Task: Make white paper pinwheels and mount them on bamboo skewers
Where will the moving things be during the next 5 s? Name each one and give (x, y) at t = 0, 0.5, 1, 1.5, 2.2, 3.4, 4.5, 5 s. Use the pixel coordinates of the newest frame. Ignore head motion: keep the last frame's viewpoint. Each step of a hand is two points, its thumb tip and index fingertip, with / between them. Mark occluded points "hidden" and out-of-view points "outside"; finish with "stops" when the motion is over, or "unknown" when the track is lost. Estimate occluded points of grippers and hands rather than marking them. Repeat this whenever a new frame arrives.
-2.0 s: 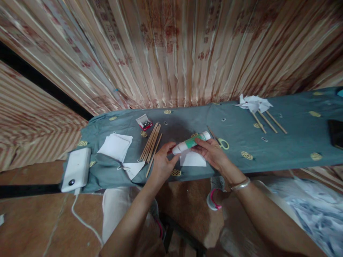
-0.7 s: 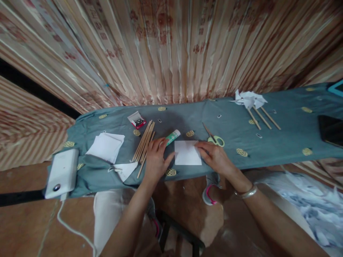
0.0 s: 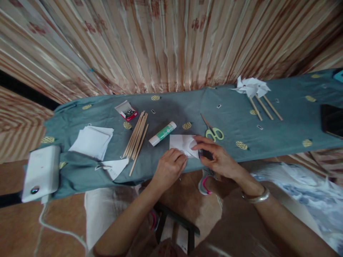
white paper square for a pinwheel: (184, 146) (182, 150) (181, 152) (180, 150) (181, 150) (182, 151) (180, 151) (180, 155)
left hand: (187, 161)/(187, 160) (182, 166)/(185, 164) (182, 166)/(186, 162) (182, 166)/(185, 165) (183, 165)/(185, 165) (182, 164)/(184, 164) (180, 169)/(183, 166) (173, 172)/(177, 170)
right hand: (200, 157)/(191, 152) (190, 163)/(188, 162) (186, 158)/(185, 160) (185, 158)/(185, 158) (185, 158)/(186, 157) (192, 155)/(183, 153) (196, 160)/(187, 152) (195, 169)/(187, 160)

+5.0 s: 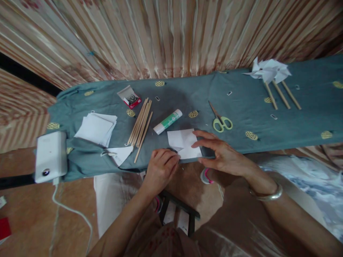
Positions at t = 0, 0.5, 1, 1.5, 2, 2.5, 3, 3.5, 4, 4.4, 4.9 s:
left hand: (177, 161)/(181, 158) (177, 159)/(179, 157) (187, 163)/(188, 159) (185, 158)/(187, 156) (180, 161)/(182, 159) (180, 163)/(183, 160) (183, 163)/(188, 157) stops
right hand: (200, 158)/(192, 149) (202, 152)/(194, 149) (202, 150)/(192, 145) (198, 159)/(189, 147) (198, 158)/(192, 154) (191, 153)/(189, 155) (189, 150)/(189, 155) (190, 151)/(189, 153) (189, 151)/(186, 151) (188, 155)/(181, 152) (183, 156)/(174, 149)

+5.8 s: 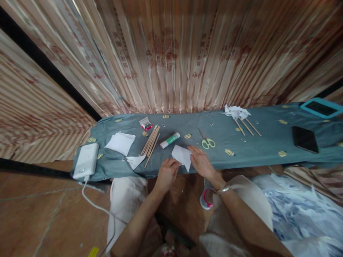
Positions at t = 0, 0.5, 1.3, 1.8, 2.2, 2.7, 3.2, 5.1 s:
white paper square for a pinwheel: (183, 156) (179, 156) (179, 156) (179, 157) (179, 157) (178, 156) (178, 156) (175, 149)
left hand: (177, 166)/(181, 164) (171, 161)/(176, 159) (176, 167)/(179, 165) (176, 168)/(179, 166) (178, 168)/(180, 166) (178, 167)/(180, 164) (178, 168)/(180, 165) (273, 127)/(271, 129)
right hand: (192, 155)/(186, 147) (190, 160)/(184, 156) (188, 166)/(185, 162) (185, 165)/(185, 165) (184, 162)/(184, 164) (182, 160)/(181, 161) (181, 160)/(181, 161) (176, 166)/(175, 158)

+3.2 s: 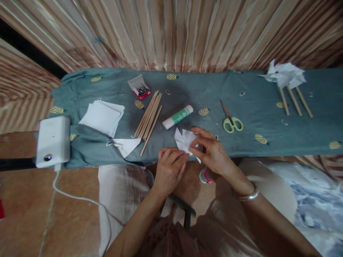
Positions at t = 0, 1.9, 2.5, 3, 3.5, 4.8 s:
white paper square for a pinwheel: (188, 142) (185, 133) (188, 138) (186, 140) (191, 142) (192, 142)
right hand: (191, 148)/(191, 149) (184, 157)/(183, 145) (194, 151)/(185, 148) (195, 149)/(186, 148) (202, 143)/(205, 136) (206, 137)/(207, 139)

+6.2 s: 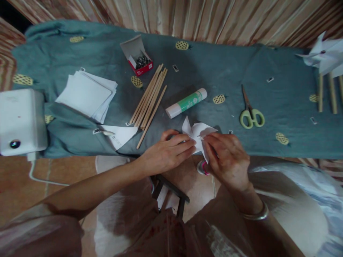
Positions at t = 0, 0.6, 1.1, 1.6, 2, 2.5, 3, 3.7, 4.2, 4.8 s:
right hand: (204, 146)/(200, 139) (202, 148)/(195, 140) (202, 147)/(195, 139) (202, 147)/(195, 141) (202, 146)/(195, 141) (206, 143)/(203, 137) (204, 119)/(199, 114) (200, 130)/(195, 132) (201, 133)/(195, 136) (200, 134)/(194, 136)

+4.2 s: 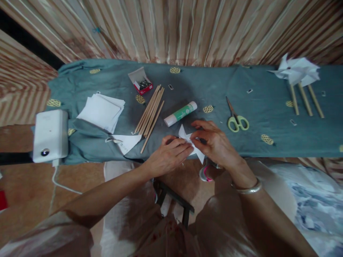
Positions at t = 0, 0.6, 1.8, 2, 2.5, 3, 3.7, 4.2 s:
right hand: (195, 138)/(190, 140) (194, 139)/(190, 141) (193, 135)/(189, 134) stops

